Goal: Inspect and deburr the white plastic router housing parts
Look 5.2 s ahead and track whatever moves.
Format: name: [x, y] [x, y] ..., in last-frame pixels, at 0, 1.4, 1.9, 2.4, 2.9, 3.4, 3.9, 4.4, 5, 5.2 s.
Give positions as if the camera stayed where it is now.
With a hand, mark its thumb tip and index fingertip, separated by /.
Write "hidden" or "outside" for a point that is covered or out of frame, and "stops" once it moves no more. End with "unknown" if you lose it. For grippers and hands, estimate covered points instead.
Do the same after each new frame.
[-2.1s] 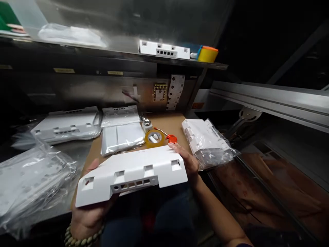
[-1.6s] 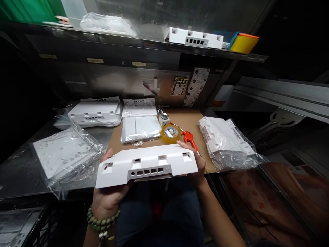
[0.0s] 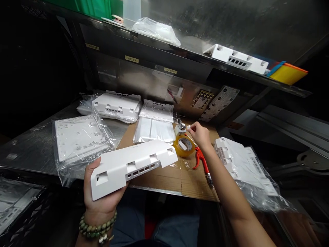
white plastic router housing: [134, 165] hidden [138, 168] [145, 167] [153, 166] [149, 168] [151, 169] [159, 167] [168, 165] [169, 164]
small white wipe: [188, 128] [170, 158] [177, 159] [223, 168] [198, 168] [130, 196] [125, 234] [200, 166] [206, 166] [205, 166]
right hand: [189, 129]/[190, 129] [173, 158]/[171, 155] [178, 160]/[176, 158] [221, 167]/[220, 164] [195, 174]/[199, 166] [137, 206]/[129, 198] [139, 231]/[128, 230] [201, 166]/[197, 161] [207, 166]/[203, 160] [206, 166]/[203, 161]

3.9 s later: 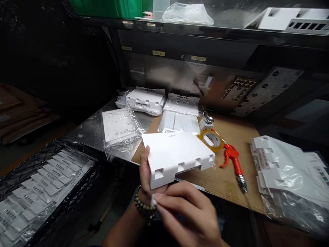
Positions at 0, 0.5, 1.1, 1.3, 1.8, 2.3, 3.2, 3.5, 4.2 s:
white plastic router housing: [176, 155] [183, 156] [192, 156] [193, 155] [195, 157] [187, 162] [203, 168] [201, 165] [185, 147]
small white wipe: [154, 201] [231, 163] [238, 164] [238, 164] [240, 165] [246, 167] [262, 165] [263, 170] [168, 178]
left hand: [149, 143]/[169, 143] [135, 147]/[160, 140] [157, 146]/[164, 144] [174, 165]/[168, 141] [158, 147]/[163, 141] [168, 153]/[163, 144] [133, 148]/[157, 129] [167, 144]/[182, 141] [170, 136]/[184, 130]
right hand: [165, 204]/[157, 199] [233, 162]/[227, 157] [240, 164]/[236, 157] [239, 164]/[235, 158] [242, 165]/[237, 161] [250, 170]/[247, 167] [264, 167]/[252, 168] [262, 175]/[260, 169] [174, 181]/[172, 176]

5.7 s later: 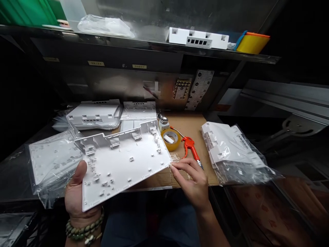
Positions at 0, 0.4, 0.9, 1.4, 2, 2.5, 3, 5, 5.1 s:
white plastic router housing: [125, 163] [124, 175] [137, 180] [145, 174] [144, 174] hidden hidden hidden hidden
small white wipe: [171, 165] [185, 152] [177, 141] [167, 144] [160, 136] [171, 137] stops
red air blow gun: [191, 147] [191, 147] [191, 147] [191, 147] [191, 147] [189, 144] [186, 174] [189, 143] [188, 145]
left hand: [85, 162]/[97, 148] [81, 168]/[98, 151] [95, 175]/[105, 157] [130, 172]/[124, 151] [128, 171]/[124, 153] unknown
right hand: [176, 166]/[173, 163] [190, 152]/[187, 151] [183, 143]/[180, 140] [169, 147]/[168, 143] [160, 137]/[160, 134] [189, 142]/[191, 141] [186, 176]/[173, 171] [185, 142]/[191, 142] [182, 148]/[187, 144]

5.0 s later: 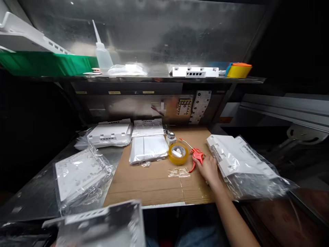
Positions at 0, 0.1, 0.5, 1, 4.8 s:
white plastic router housing: hidden hidden [180, 183] [201, 173] [164, 193]
clear plastic bag: hidden hidden hidden [150, 147] [158, 174]
right hand: [193, 155]/[199, 155] [191, 162]/[195, 157] [210, 181]/[200, 178] [231, 181]/[223, 175] [165, 223]/[156, 215]

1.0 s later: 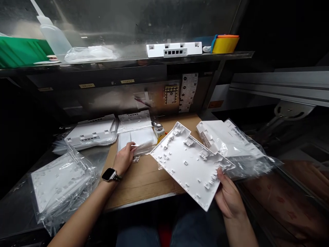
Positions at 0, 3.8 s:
white plastic router housing: [189, 163] [144, 193]
clear plastic bag: [137, 142] [137, 173]
left hand: [136, 149]/[136, 147] [122, 201]/[141, 180]
right hand: [218, 167]/[211, 162] [147, 223]/[135, 217]

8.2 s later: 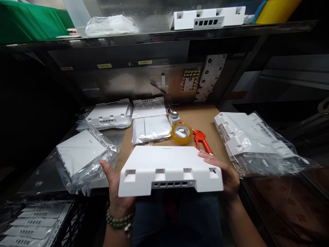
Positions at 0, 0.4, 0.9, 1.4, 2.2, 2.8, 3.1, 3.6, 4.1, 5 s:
white plastic router housing: [171, 169] [142, 164] [135, 164] [133, 165] [133, 163] [138, 162] [142, 156] [152, 164] [155, 165] [170, 160]
small white wipe: [181, 131] [181, 130] [179, 117] [173, 115] [147, 160] [134, 174] [195, 141] [193, 148] [194, 148] [214, 150]
left hand: [105, 159]/[134, 148] [116, 167]/[119, 156] [111, 169]/[112, 158] [107, 172]/[108, 159] [115, 177]/[105, 161] [114, 171]/[113, 158] [91, 171]/[115, 151] [84, 181]/[123, 157] [126, 165]/[131, 158] [98, 164]/[123, 142]
right hand: [208, 173]/[207, 163] [182, 129]/[183, 129] [181, 118]/[182, 116] [176, 112]/[175, 114] [154, 160]/[151, 158] [144, 174]/[140, 174] [199, 141]/[199, 139] [193, 146]/[190, 143] [196, 149]/[193, 147] [219, 149]/[213, 150]

